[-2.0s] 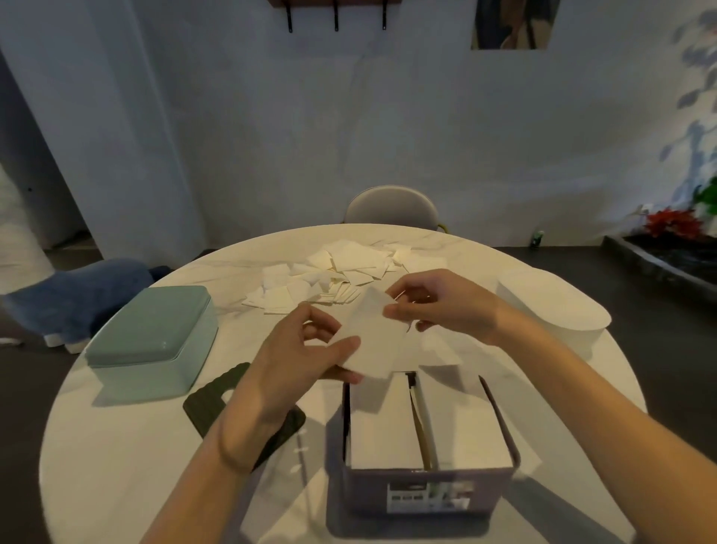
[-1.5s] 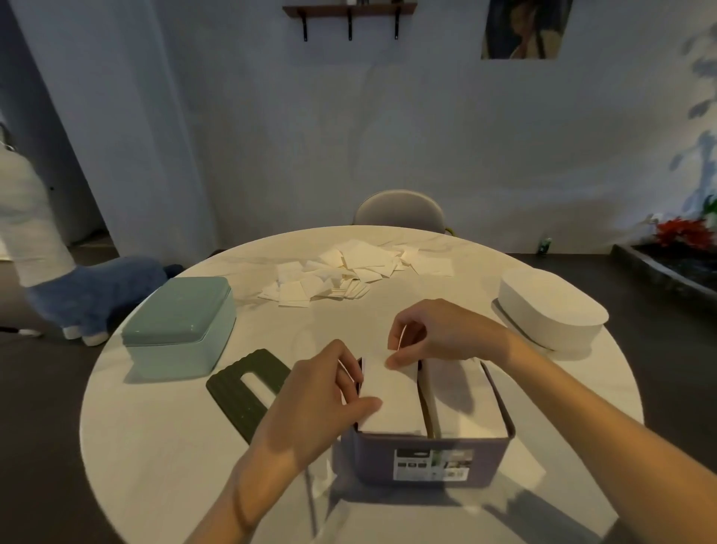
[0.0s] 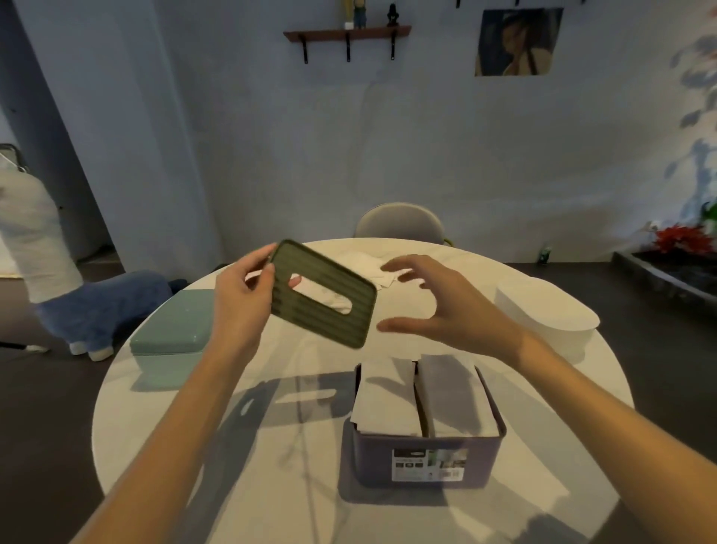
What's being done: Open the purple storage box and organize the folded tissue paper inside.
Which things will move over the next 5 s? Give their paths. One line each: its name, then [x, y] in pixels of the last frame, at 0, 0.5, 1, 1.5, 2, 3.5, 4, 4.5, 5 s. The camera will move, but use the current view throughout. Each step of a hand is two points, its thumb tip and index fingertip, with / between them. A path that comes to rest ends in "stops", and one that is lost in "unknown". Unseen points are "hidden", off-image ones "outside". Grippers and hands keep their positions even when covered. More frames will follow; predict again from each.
purple storage box: [427, 435] [427, 435] [427, 435] [427, 435] [427, 435] [437, 388] [476, 360] [491, 314] [482, 313]
dark green slotted lid: [320, 294] [406, 324] [428, 392] [429, 397] [426, 399] [434, 350] [476, 330] [490, 289] [481, 287]
left hand: [269, 263]/[281, 241] [360, 310]/[347, 287] [409, 383]/[402, 353] [407, 387]/[399, 361] [402, 402]/[399, 349] [400, 325]/[400, 319] [442, 324]/[449, 310] [472, 290]/[459, 277] [454, 288]/[462, 286]
right hand: [380, 324]/[384, 269] [433, 370]/[416, 278] [444, 445]/[429, 343] [443, 436]/[433, 349] [446, 435]/[434, 351] [469, 329]/[452, 314] [535, 323]/[538, 305] [515, 330]/[529, 300] [512, 295]/[504, 280]

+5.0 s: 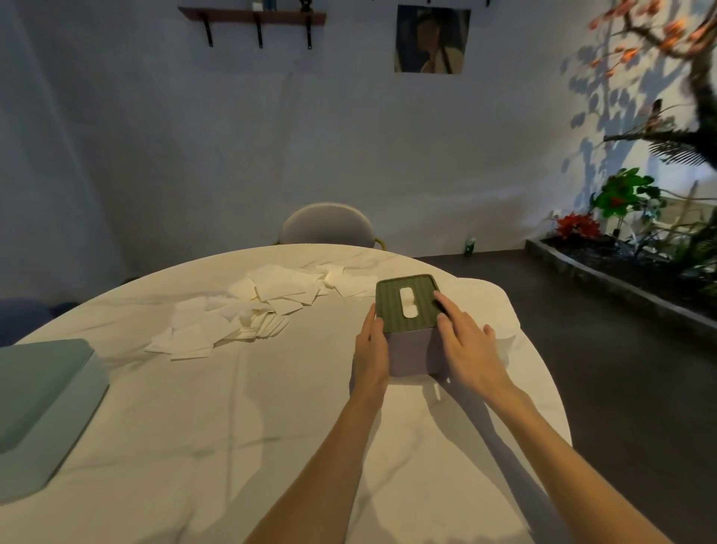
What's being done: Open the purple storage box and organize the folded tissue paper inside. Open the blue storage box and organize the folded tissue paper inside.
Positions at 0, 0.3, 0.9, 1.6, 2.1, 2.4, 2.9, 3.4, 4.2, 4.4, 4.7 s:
blue storage box: [43, 426] [43, 426] [16, 425] [248, 423] [257, 423] [264, 440] [275, 519] stops
blue box lid: [31, 384] [31, 384] [20, 387] [240, 382] [141, 337] [108, 403] [87, 425] [67, 430] stops
pile of loose white tissues: [258, 305] [258, 305] [258, 305] [258, 305] [258, 305] [258, 305] [258, 305] [258, 299] [247, 312] [246, 332] [228, 365]
left hand: [379, 309]/[389, 303] [361, 314]/[357, 315] [107, 396]/[45, 359] [240, 427]/[217, 363] [83, 318]/[152, 343] [73, 387]/[96, 411] [33, 408]/[10, 399] [217, 327]/[185, 317] [248, 298]/[240, 290] [249, 316]/[243, 305] [216, 327]/[211, 318]
right hand: [441, 313]/[433, 294] [423, 317]/[431, 299] [212, 388]/[227, 354] [269, 458]/[274, 366] [294, 429]/[294, 411] [294, 450]/[292, 436] [290, 403]/[290, 401] [324, 285]/[354, 282] [280, 286]/[285, 292] [288, 303]/[295, 307] [301, 311]/[301, 303]

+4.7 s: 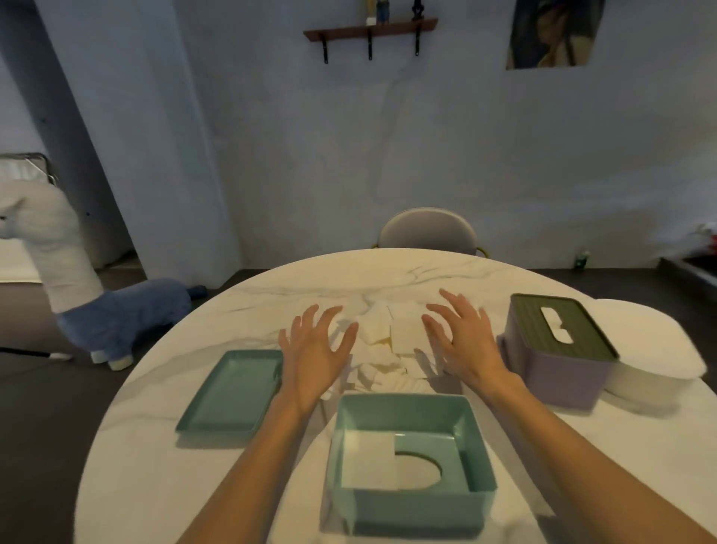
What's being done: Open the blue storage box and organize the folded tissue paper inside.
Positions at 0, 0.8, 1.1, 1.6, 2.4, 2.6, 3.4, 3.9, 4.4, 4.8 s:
thick folded white tissue stack: hidden [376, 393] [357, 373] [373, 366] [374, 365] [375, 372] [385, 374] [387, 379] [369, 372] [338, 362]
left hand: [354, 323]/[344, 313] [350, 340]/[364, 380] [319, 306]/[346, 332] [330, 321]/[379, 327] [377, 364]/[384, 357] [377, 362]/[398, 358] [367, 335]/[407, 351] [394, 363]/[420, 367] [355, 333]/[387, 349] [328, 331]/[354, 339]
right hand: [428, 316]/[424, 308] [389, 411]/[377, 380] [372, 376]/[367, 361] [385, 328]/[375, 329] [400, 330]/[402, 329] [407, 298]/[410, 296] [378, 341]/[377, 332] [414, 282]/[407, 289] [376, 327]/[382, 330] [366, 410]/[366, 382]

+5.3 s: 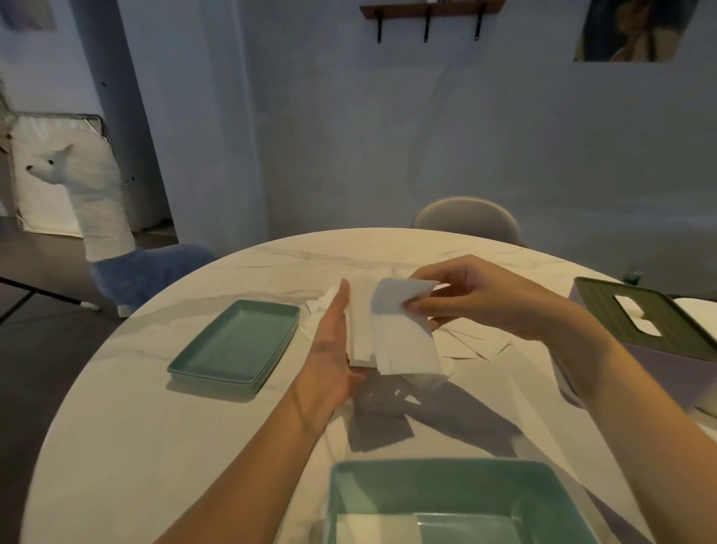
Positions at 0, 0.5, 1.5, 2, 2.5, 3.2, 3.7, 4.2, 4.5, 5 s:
thick folded white tissue stack: [367, 328] [394, 339] [352, 320] [374, 326] [343, 318] [393, 347] [400, 343] [413, 360] [431, 344] [434, 362]
left hand: [350, 276]/[396, 290] [386, 283]/[423, 307] [335, 273]/[383, 299] [389, 294]/[408, 311] [339, 282]/[362, 300] [389, 305]/[416, 313] [390, 294]/[432, 316] [439, 357]/[450, 346] [428, 347]/[423, 323] [421, 319]/[431, 325]
right hand: [414, 301]/[396, 295] [395, 300]/[406, 314] [426, 280]/[415, 278] [413, 311]/[414, 292] [415, 357]/[394, 340] [405, 333]/[406, 298] [402, 310]/[398, 308] [420, 330]/[418, 310] [456, 346]/[454, 332] [440, 371]/[459, 309]

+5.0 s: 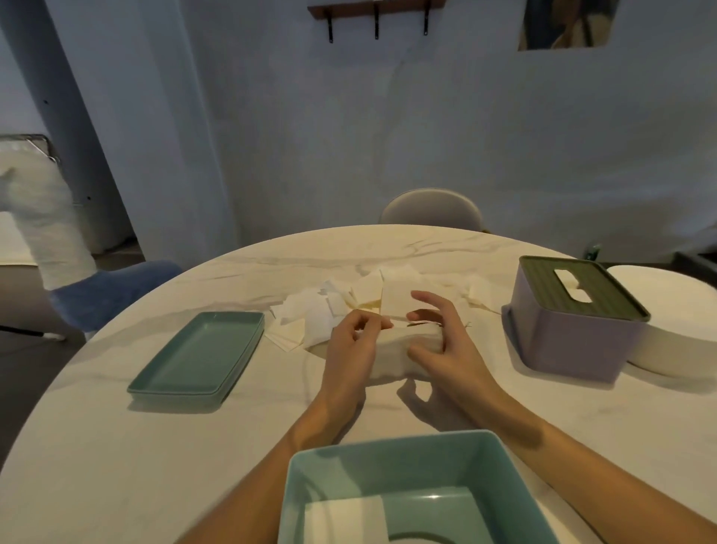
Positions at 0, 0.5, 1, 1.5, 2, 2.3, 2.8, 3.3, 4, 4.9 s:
thick folded white tissue stack: [398, 351] [396, 342] [397, 345] [405, 324] [367, 435] [362, 523] [355, 531] [352, 523] stops
loose bunch of white tissues: hidden hidden hidden hidden hidden hidden hidden [326, 322] [349, 264] [411, 340]
left hand: [378, 311]/[388, 316] [398, 343]/[390, 317] [384, 342]/[382, 322] [396, 326]/[387, 307] [366, 458]/[332, 412] [315, 465]/[267, 451] [322, 478]/[288, 480] [290, 305]/[284, 318] [267, 304]/[277, 317] [372, 314]/[385, 318]
right hand: [399, 358]/[412, 297] [415, 340]/[409, 303] [425, 350]/[422, 329] [429, 302]/[415, 302] [377, 464]/[362, 428] outside/[365, 526] outside/[374, 542] [341, 343]/[343, 315] [366, 253]/[362, 253] [432, 323]/[433, 326]

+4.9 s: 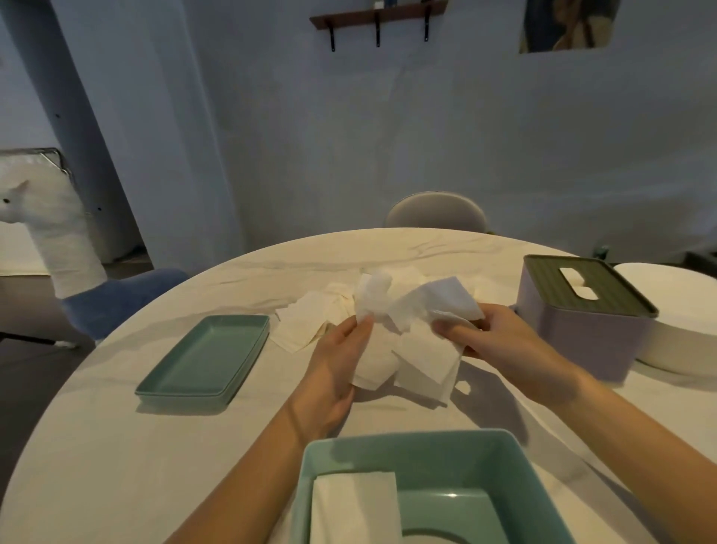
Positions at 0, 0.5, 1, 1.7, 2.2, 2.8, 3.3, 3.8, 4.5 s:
loose bunch of white tissues: [414, 340] [454, 326] [457, 333] [444, 344] [437, 364] [435, 367] [426, 362] [424, 368] [419, 374]
left hand: [375, 314]/[389, 318] [370, 324]/[369, 306] [374, 372]/[389, 322] [366, 302]/[365, 299] [403, 328]/[393, 320] [382, 310]/[388, 325] [371, 286]/[398, 305] [372, 298]/[399, 309] [371, 312]/[420, 323]
right hand: [435, 322]/[437, 325] [450, 302]/[440, 309] [447, 304]/[433, 318] [436, 301]/[434, 324] [420, 324]/[414, 313] [425, 329]/[410, 324] [413, 320]/[413, 322] [421, 310]/[418, 313] [423, 328]/[414, 336]

